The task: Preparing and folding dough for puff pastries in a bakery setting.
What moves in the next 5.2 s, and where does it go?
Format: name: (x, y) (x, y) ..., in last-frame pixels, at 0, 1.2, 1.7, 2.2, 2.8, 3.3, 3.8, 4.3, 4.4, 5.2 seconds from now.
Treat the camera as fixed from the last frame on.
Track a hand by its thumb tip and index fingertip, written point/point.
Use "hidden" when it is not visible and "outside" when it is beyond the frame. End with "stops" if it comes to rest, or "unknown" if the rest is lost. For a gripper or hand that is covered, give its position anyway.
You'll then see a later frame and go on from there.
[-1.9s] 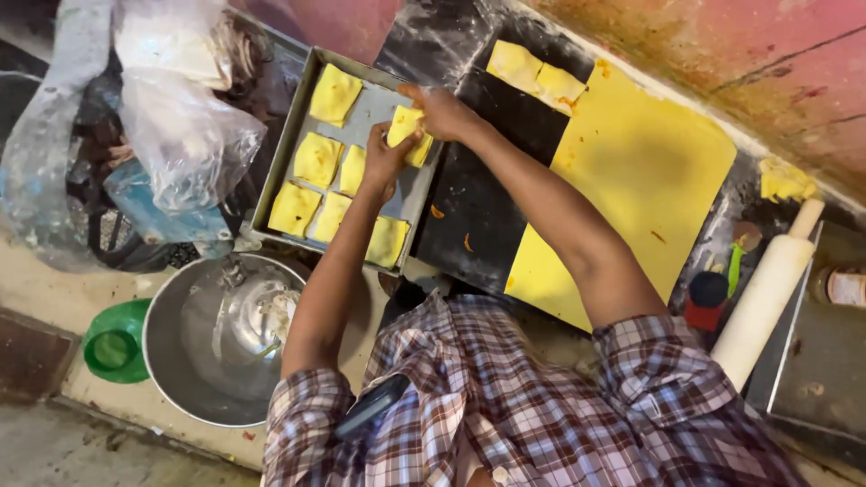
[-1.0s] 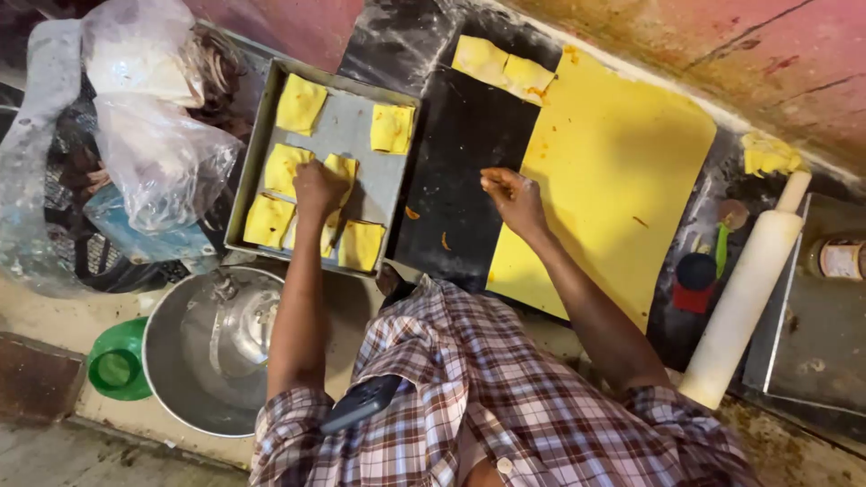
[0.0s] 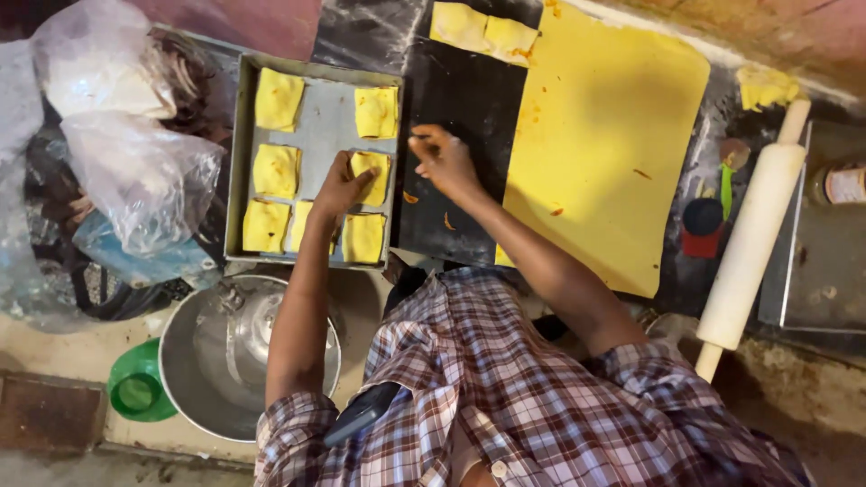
pale folded pastry: (459, 26) (472, 27) (320, 160) (314, 173) stops
folded pastry with orange stain: (510, 39) (508, 38) (324, 117) (326, 107) (326, 107) (326, 107) (319, 127) (313, 132) (314, 134) (317, 111)
left hand: (373, 170)/(361, 164) (464, 48)/(455, 12) (332, 162)/(313, 147) (277, 157)/(259, 155) (285, 154)/(239, 134) (315, 169)/(296, 157) (322, 214)/(295, 210) (320, 228)/(285, 220) (324, 234)/(288, 219) (261, 100)/(241, 86)
right hand: (411, 143)/(415, 132) (507, 51)/(504, 18) (340, 111)/(303, 111) (381, 112)/(355, 105) (430, 168)/(422, 152) (394, 185)/(384, 169) (319, 132)/(293, 129) (316, 135)/(292, 132) (315, 136)/(286, 123) (548, 231)/(549, 218)

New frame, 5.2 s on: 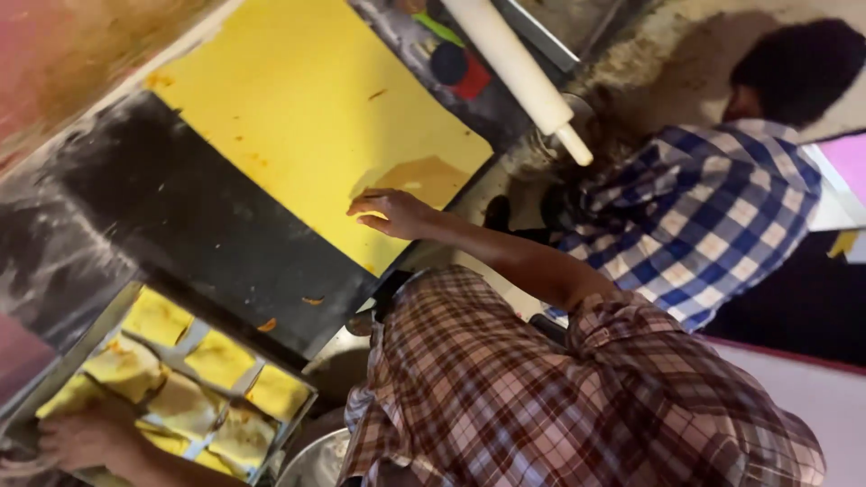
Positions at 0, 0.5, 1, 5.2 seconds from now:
left hand: (85, 407)/(55, 422) (80, 410)/(6, 439) (260, 280)/(211, 278) unknown
right hand: (360, 221)/(351, 211) (354, 215)/(345, 207) (400, 170)/(390, 166) (531, 73)/(516, 65)

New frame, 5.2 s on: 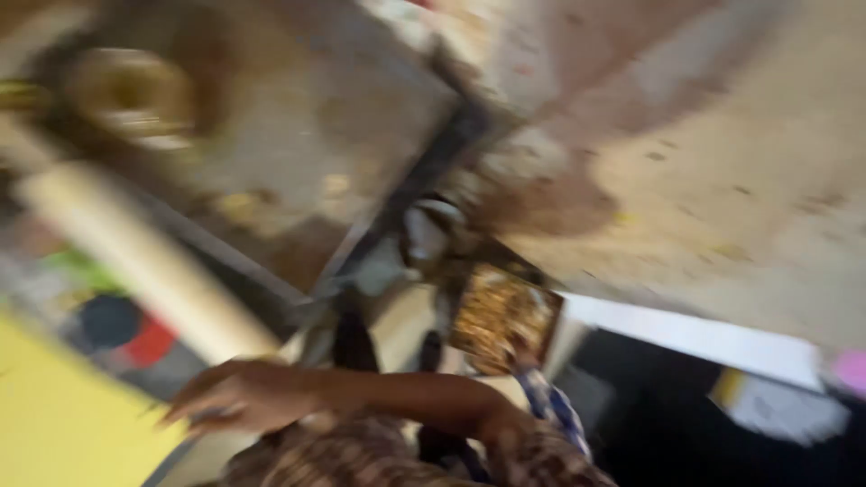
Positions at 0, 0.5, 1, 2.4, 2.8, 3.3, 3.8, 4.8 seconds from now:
right hand: (196, 432)/(171, 424) outside outside outside outside outside (123, 397)/(109, 392) (164, 432)/(156, 422)

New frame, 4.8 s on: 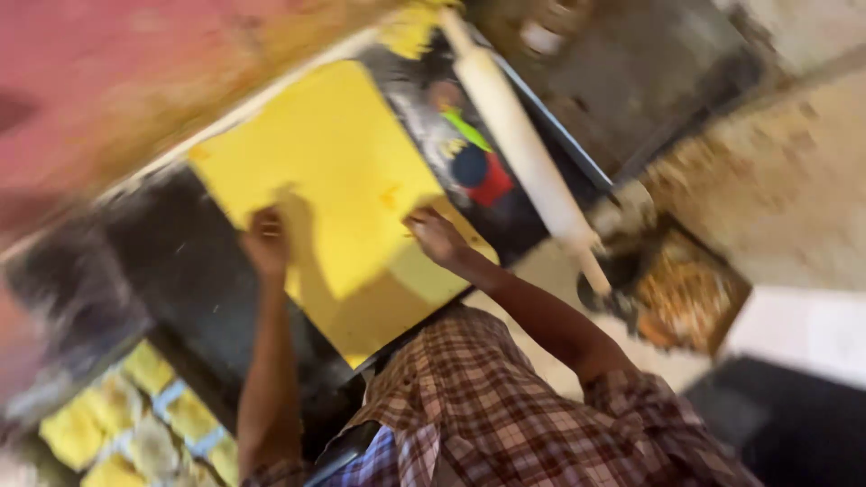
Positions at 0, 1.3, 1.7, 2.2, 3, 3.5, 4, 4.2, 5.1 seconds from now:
green-handled wheel cutter: (456, 118) (456, 118) (456, 118) (436, 105) (540, 152) (352, 191) (337, 250) (412, 282) (463, 291)
left hand: (258, 215)/(267, 211) (376, 265)/(360, 234) (368, 357)/(369, 314) (354, 314)/(346, 295) (443, 154)/(426, 140) (359, 374)/(344, 342) (348, 377)/(342, 351) (344, 385)/(340, 358) (341, 387)/(334, 358)
right hand: (414, 230)/(406, 224) (773, 239)/(761, 249) (647, 176)/(668, 167) (450, 113)/(450, 103) (545, 170)/(543, 170) (358, 212)/(363, 187) (337, 275)/(342, 243) (408, 313)/(420, 284) (458, 328)/(476, 295)

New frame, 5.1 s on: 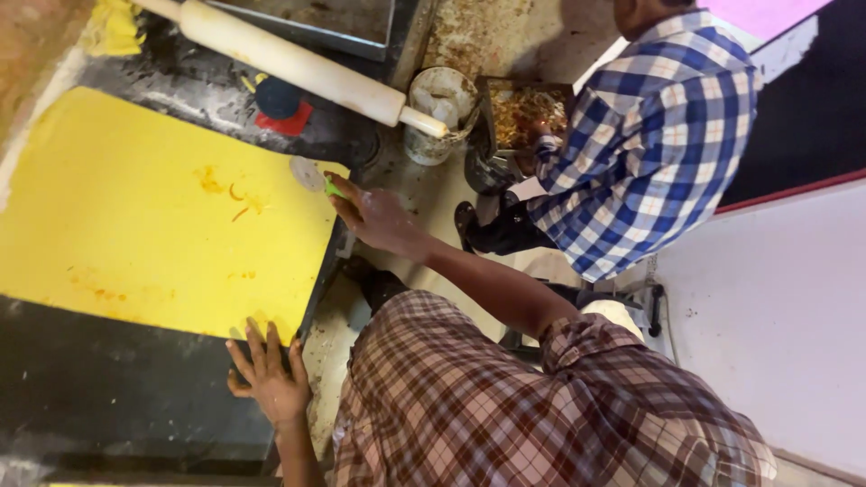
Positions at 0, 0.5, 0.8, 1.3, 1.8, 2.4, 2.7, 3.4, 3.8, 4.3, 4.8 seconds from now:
green-handled wheel cutter: (322, 183) (274, 212) (228, 229) (189, 374) (204, 393) (204, 393) (204, 393) (193, 396) (99, 229) (36, 216) (34, 212)
left hand: (294, 344)/(270, 329) (262, 364)/(228, 357) (265, 374)/(228, 372) (224, 429)/(181, 439) (238, 420)/(199, 426) (232, 363)/(199, 357) (231, 350)/(192, 346) (193, 417)/(148, 448) (228, 381)/(187, 399) (222, 382)/(183, 402) (220, 384)/(184, 404)
right hand: (333, 204)/(327, 171) (281, 230)/(273, 204) (235, 250)/(221, 224) (200, 376)/(171, 378) (202, 326)/(187, 313) (566, 75)/(575, 74) (583, 88)/(588, 91) (230, 376)/(183, 387) (117, 243)/(98, 219) (55, 229)/(29, 195) (52, 228)/(23, 195)

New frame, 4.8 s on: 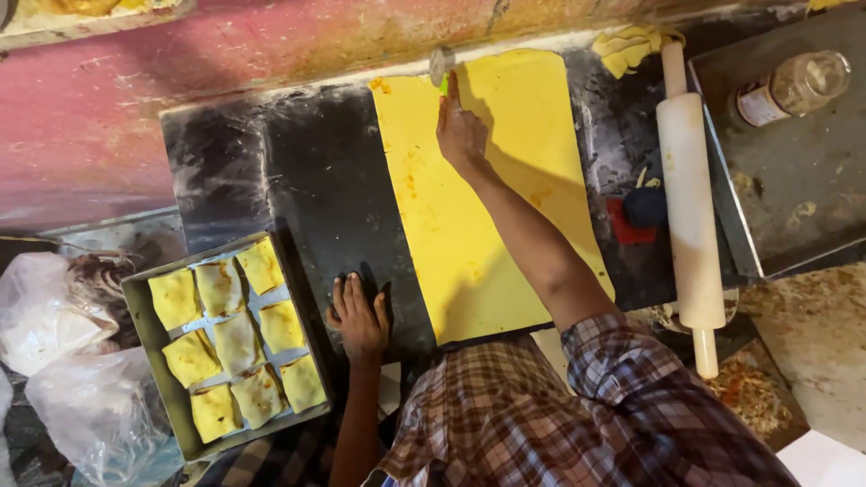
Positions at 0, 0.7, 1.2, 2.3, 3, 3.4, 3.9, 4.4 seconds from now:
green-handled wheel cutter: (442, 78) (442, 83) (444, 88) (463, 124) (473, 138) (478, 162) (483, 222) (523, 336)
left hand: (380, 295)/(353, 277) (381, 294)/(356, 276) (383, 295)/(358, 275) (311, 445)/(278, 439) (318, 479)/(290, 483) (321, 446)/(295, 440) (331, 427)/(308, 419) (350, 400)/(328, 386)
right hand: (439, 103)/(456, 70) (440, 105)/(456, 76) (441, 112)/(455, 84) (463, 145)/(475, 117) (468, 165)/(485, 141) (478, 185)/(491, 162) (483, 249)/(497, 222) (526, 371)/(533, 351)

